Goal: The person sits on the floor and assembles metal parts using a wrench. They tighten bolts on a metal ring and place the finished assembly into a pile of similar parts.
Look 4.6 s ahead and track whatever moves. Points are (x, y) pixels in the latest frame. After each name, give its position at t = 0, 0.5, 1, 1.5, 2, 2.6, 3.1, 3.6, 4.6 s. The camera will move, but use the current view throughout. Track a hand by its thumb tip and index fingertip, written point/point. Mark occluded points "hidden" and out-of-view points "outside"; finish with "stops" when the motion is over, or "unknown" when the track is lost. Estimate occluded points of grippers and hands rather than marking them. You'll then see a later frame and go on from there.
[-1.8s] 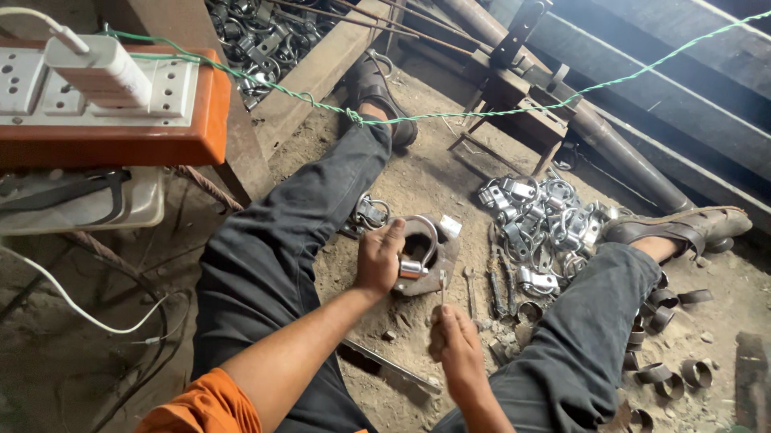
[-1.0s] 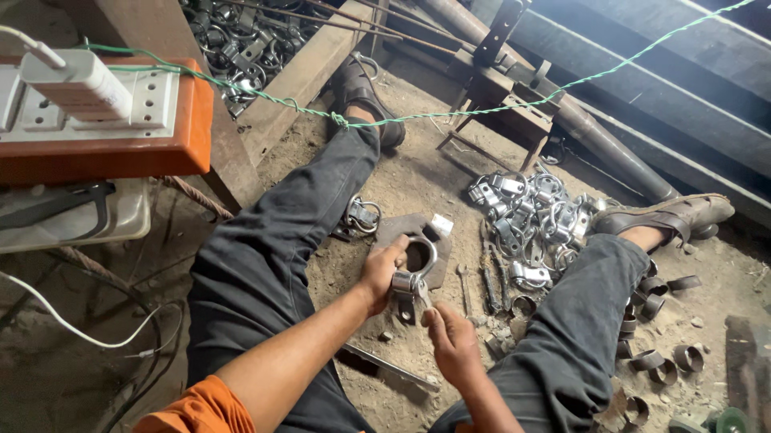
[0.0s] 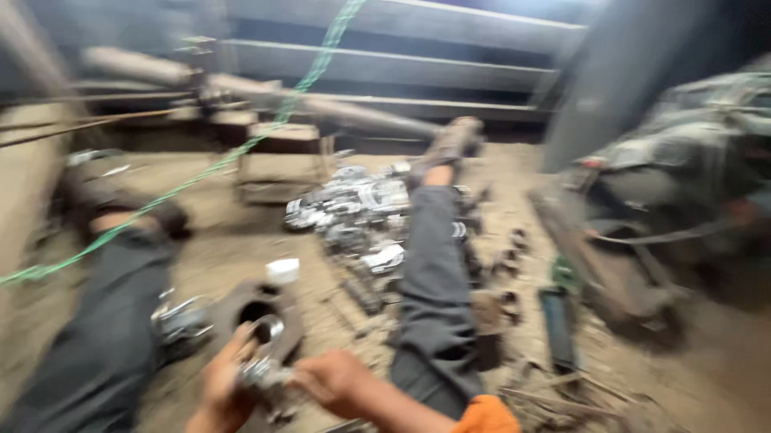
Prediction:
open-ended steel wrench: (308, 382) (257, 357) (256, 370) (243, 362) (260, 357) (264, 367) (246, 364) (261, 357) (241, 364)
chrome ring shackle with strap: (259, 370) (220, 348) (218, 370) (208, 359) (201, 359) (230, 367) (207, 358) (223, 359) (202, 358)
left hand: (240, 335)/(243, 351) (166, 324)/(196, 345) (198, 324)/(200, 356) (155, 333)/(183, 355) (149, 327)/(175, 357) (215, 325)/(214, 354) (152, 331)/(185, 350) (195, 322)/(203, 352) (144, 335)/(181, 356)
right hand: (289, 384)/(303, 386) (266, 358)/(282, 384) (251, 376)/(276, 371) (249, 365)/(270, 388) (260, 362)/(284, 377) (257, 373)/(282, 369) (255, 363)/(268, 391) (258, 364)/(280, 366) (250, 367)/(262, 394)

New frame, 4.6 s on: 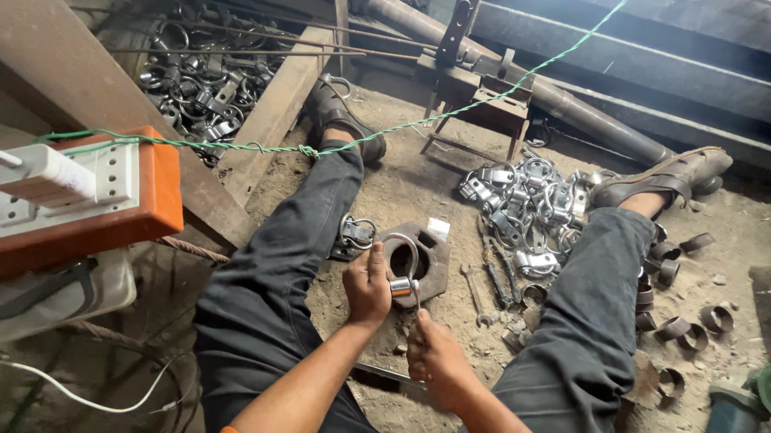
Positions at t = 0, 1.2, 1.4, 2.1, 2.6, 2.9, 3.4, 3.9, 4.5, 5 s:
open-ended steel wrench: (419, 307) (428, 313) (436, 309) (463, 299) (469, 309) (460, 312) (593, 299) (568, 309) (472, 299) (482, 304)
chrome ring shackle with strap: (401, 285) (405, 282) (403, 279) (422, 265) (432, 273) (422, 275) (404, 267) (407, 272) (435, 292) (431, 293)
left hand: (376, 244)/(387, 274) (386, 248)/(389, 272) (378, 245)/(386, 269) (397, 254)/(396, 236) (439, 311)/(438, 293) (427, 303)/(432, 292) (413, 290)/(413, 278) (412, 293)/(414, 282) (430, 307)/(436, 310) (428, 306)/(429, 316)
right hand: (424, 313)/(424, 341) (416, 324)/(417, 339) (419, 323)/(421, 335) (443, 313)/(443, 315) (446, 319)/(445, 318) (440, 323)/(437, 326) (579, 311)/(551, 303) (492, 307)/(477, 318) (438, 331)/(452, 300) (454, 325)/(461, 320)

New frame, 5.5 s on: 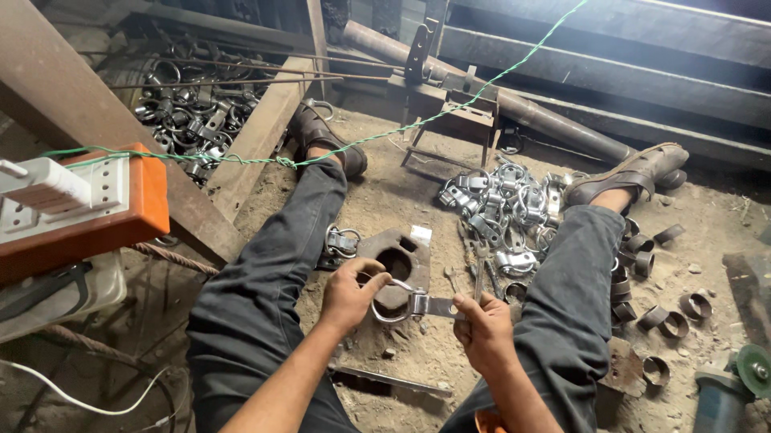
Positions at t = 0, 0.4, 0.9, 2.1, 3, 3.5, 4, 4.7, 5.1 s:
open-ended steel wrench: (478, 286) (479, 295) (407, 314) (471, 287) (486, 284) (447, 289) (475, 287) (456, 281) (467, 278)
chrome ring shackle with strap: (418, 304) (422, 283) (374, 263) (423, 286) (403, 287) (401, 284) (397, 284) (414, 287) (415, 286)
left hand: (388, 277)/(381, 274) (408, 290)/(419, 312) (372, 272)/(384, 277) (417, 299)/(428, 313) (403, 294)/(405, 309) (398, 295)/(405, 304) (396, 292)/(402, 306) (410, 298)/(416, 311) (413, 297)/(422, 309)
right hand: (460, 299)/(462, 305) (460, 297)/(458, 302) (405, 327)/(400, 324) (464, 287)/(448, 289) (479, 287)/(461, 288) (449, 303)/(438, 317) (474, 290)/(458, 301) (453, 295)/(444, 307) (459, 292)/(447, 300)

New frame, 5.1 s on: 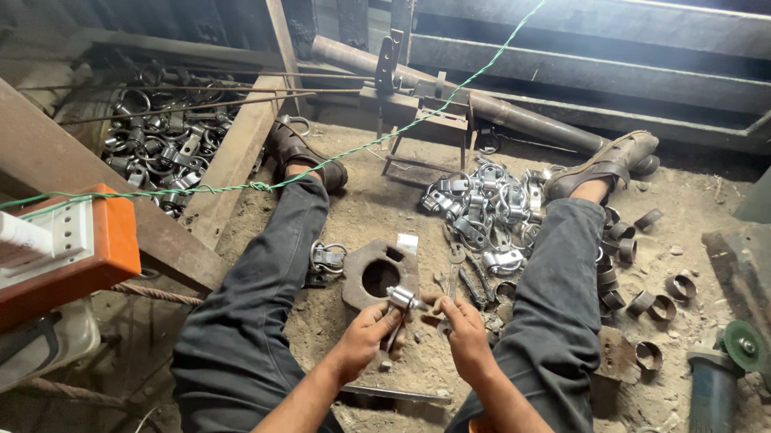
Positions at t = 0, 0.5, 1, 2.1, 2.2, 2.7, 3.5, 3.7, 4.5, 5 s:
open-ended steel wrench: (453, 284) (438, 288) (422, 304) (438, 290) (438, 291) (435, 310) (455, 284) (511, 269) (474, 287) (467, 305)
chrome ring shackle with strap: (401, 298) (398, 290) (392, 288) (400, 294) (401, 295) (415, 306) (433, 281) (508, 262) (493, 246) (493, 246)
left hand: (399, 310)/(410, 321) (397, 316)/(412, 310) (393, 311)/(406, 307) (397, 311)/(404, 318) (397, 311)/(405, 318) (407, 320)/(417, 322) (405, 338)/(408, 333) (404, 333)/(408, 326) (355, 245)/(356, 235) (330, 262)/(328, 258)
right hand: (446, 300)/(435, 309) (435, 304)/(419, 288) (424, 314)/(416, 328) (434, 307)/(424, 320) (435, 306)/(424, 317) (415, 323)/(414, 323) (446, 294)/(443, 309) (492, 272)/(481, 263) (465, 292)/(454, 289) (462, 291)/(450, 290)

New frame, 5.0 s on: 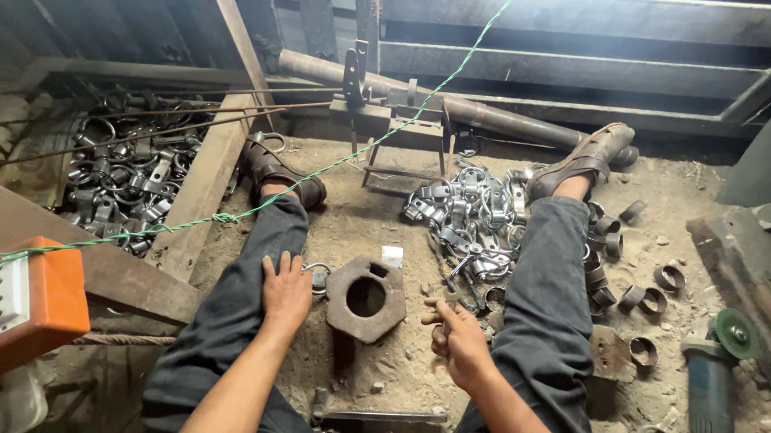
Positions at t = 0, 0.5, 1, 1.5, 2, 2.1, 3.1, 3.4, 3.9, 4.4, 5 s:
open-ended steel wrench: (448, 319) (429, 301) (403, 321) (412, 316) (408, 320) (414, 316) (403, 321) (400, 323) (387, 327) (396, 340) (391, 346)
chrome ring shackle with strap: (316, 280) (316, 280) (313, 305) (382, 355) (379, 361) (382, 352) (355, 350) (349, 348) (335, 344) stops
left hand: (305, 282)/(304, 277) (303, 277)/(302, 272) (298, 283)/(303, 274) (369, 319)/(378, 311) (362, 309)/(357, 299) (362, 306)/(360, 299) (345, 306)/(368, 322) (345, 304)/(365, 319) (337, 297)/(348, 308) (351, 294)/(356, 311) (355, 296)/(361, 310)
right hand: (442, 304)/(431, 304) (427, 323)/(417, 314) (413, 345)/(405, 344) (395, 344)/(399, 328) (386, 357)/(391, 331) (388, 350)/(397, 331) (387, 342)/(392, 340) (390, 340)/(387, 339) (396, 334)/(386, 343) (390, 347)/(388, 343) (386, 352)/(398, 354)

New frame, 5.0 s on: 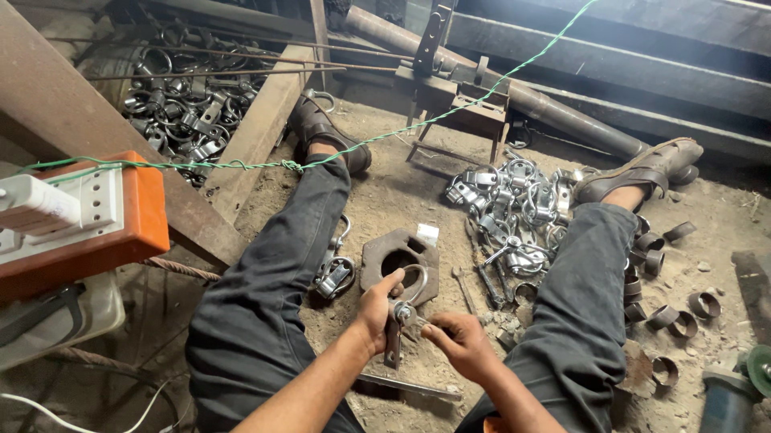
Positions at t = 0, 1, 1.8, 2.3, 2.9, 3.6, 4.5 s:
open-ended steel wrench: (428, 325) (411, 323) (407, 321) (416, 324) (407, 322) stops
left hand: (400, 271)/(402, 286) (380, 260)/(381, 279) (359, 256)/(371, 284) (382, 261)/(390, 290) (352, 262)/(370, 287) (363, 253)/(371, 286) (357, 260)/(373, 287)
right hand: (423, 329)/(432, 334) (414, 330)/(412, 351) (409, 329)/(415, 353) (414, 330)/(431, 340) (415, 329)/(417, 357) (405, 327)/(413, 347) (408, 330)/(412, 356)

